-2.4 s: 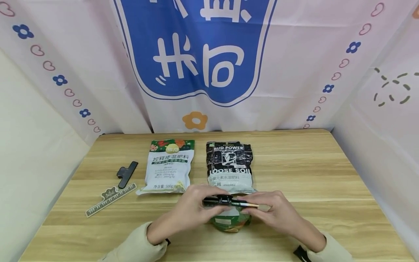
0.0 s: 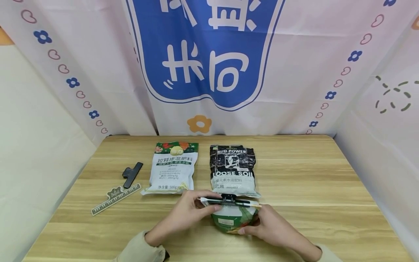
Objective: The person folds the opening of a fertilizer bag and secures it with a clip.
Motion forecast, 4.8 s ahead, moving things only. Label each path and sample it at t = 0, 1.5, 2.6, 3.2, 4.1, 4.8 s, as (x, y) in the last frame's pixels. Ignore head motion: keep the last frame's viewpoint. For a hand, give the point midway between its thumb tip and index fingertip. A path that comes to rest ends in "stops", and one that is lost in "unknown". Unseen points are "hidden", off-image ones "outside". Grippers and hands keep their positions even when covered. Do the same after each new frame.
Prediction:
green fertilizer bag: (232, 217) (241, 201) (272, 179) (285, 172) (287, 174) (289, 174)
black bag clip: (228, 201) (240, 177) (272, 153) (283, 147) (282, 154) (282, 154)
left hand: (216, 203) (222, 178) (250, 158) (264, 157) (266, 164) (266, 161)
right hand: (231, 219) (245, 215) (276, 188) (289, 179) (292, 179) (296, 177)

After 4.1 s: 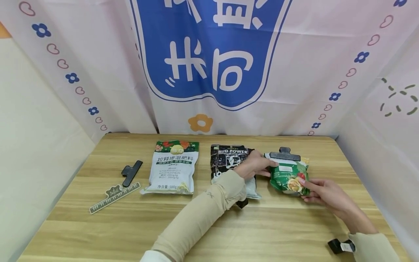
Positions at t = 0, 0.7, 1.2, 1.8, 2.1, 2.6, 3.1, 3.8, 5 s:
black and white Bud Power bag: (230, 165) (230, 165) (230, 165) (230, 165) (230, 165) (230, 165) (230, 165) (230, 165) (232, 175)
left hand: (268, 165) (268, 162) (269, 163) (269, 163) (268, 163) (266, 161) (254, 147) (214, 146) (204, 154)
right hand: (294, 181) (298, 179) (299, 178) (297, 178) (298, 178) (301, 175) (301, 167) (271, 170) (243, 179)

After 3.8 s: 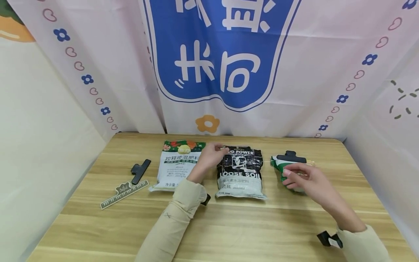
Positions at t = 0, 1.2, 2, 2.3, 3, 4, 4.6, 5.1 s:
black and white Bud Power bag: (240, 172) (240, 170) (243, 169) (242, 169) (242, 168) (240, 180) (238, 190) (239, 193)
left hand: (220, 146) (211, 154) (216, 158) (215, 160) (218, 160) (214, 177) (210, 190) (210, 194)
right hand: (278, 170) (249, 179) (252, 183) (251, 183) (249, 187) (251, 203) (246, 205) (244, 204)

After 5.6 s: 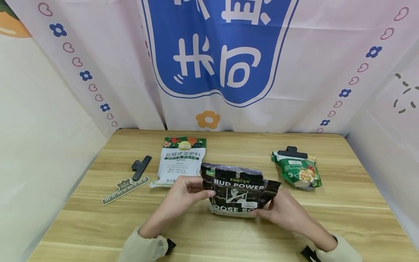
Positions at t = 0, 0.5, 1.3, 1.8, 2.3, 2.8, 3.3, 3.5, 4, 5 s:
black and white Bud Power bag: (238, 191) (238, 191) (237, 189) (238, 189) (237, 189) (237, 188) (236, 190) (236, 191) (236, 189) (236, 203)
left hand: (209, 192) (211, 192) (215, 185) (217, 186) (213, 187) (214, 181) (207, 168) (207, 170) (212, 171) (218, 197)
right hand: (243, 202) (251, 186) (248, 184) (255, 193) (249, 187) (261, 191) (261, 190) (259, 189) (249, 182) (249, 199)

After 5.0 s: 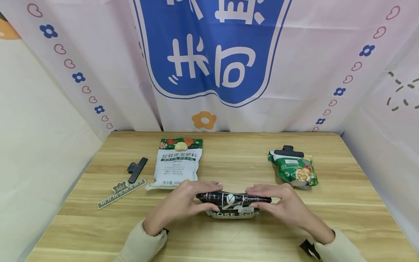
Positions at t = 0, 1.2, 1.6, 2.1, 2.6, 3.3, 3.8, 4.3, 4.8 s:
left hand: (215, 198) (211, 192) (210, 194) (209, 194) (199, 186) (142, 156) (132, 156) (133, 163) (131, 171)
right hand: (245, 199) (246, 192) (245, 195) (245, 196) (245, 197) (246, 201) (247, 210) (247, 214) (247, 214)

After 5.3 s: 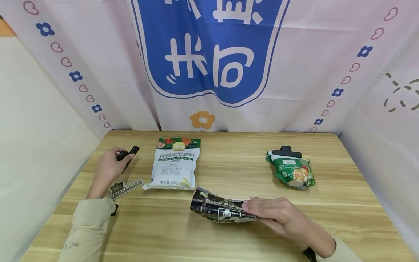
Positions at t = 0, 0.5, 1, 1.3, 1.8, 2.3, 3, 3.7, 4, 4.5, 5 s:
black and white Bud Power bag: (224, 209) (224, 208) (224, 208) (224, 208) (224, 207) (224, 208) (230, 211) (234, 210) stops
black bag clip: (127, 156) (142, 149) (157, 145) (165, 148) (181, 152) (202, 171) (224, 198) (227, 209) stops
left hand: (126, 153) (139, 146) (154, 144) (164, 145) (179, 151) (201, 170) (221, 199) (224, 212) stops

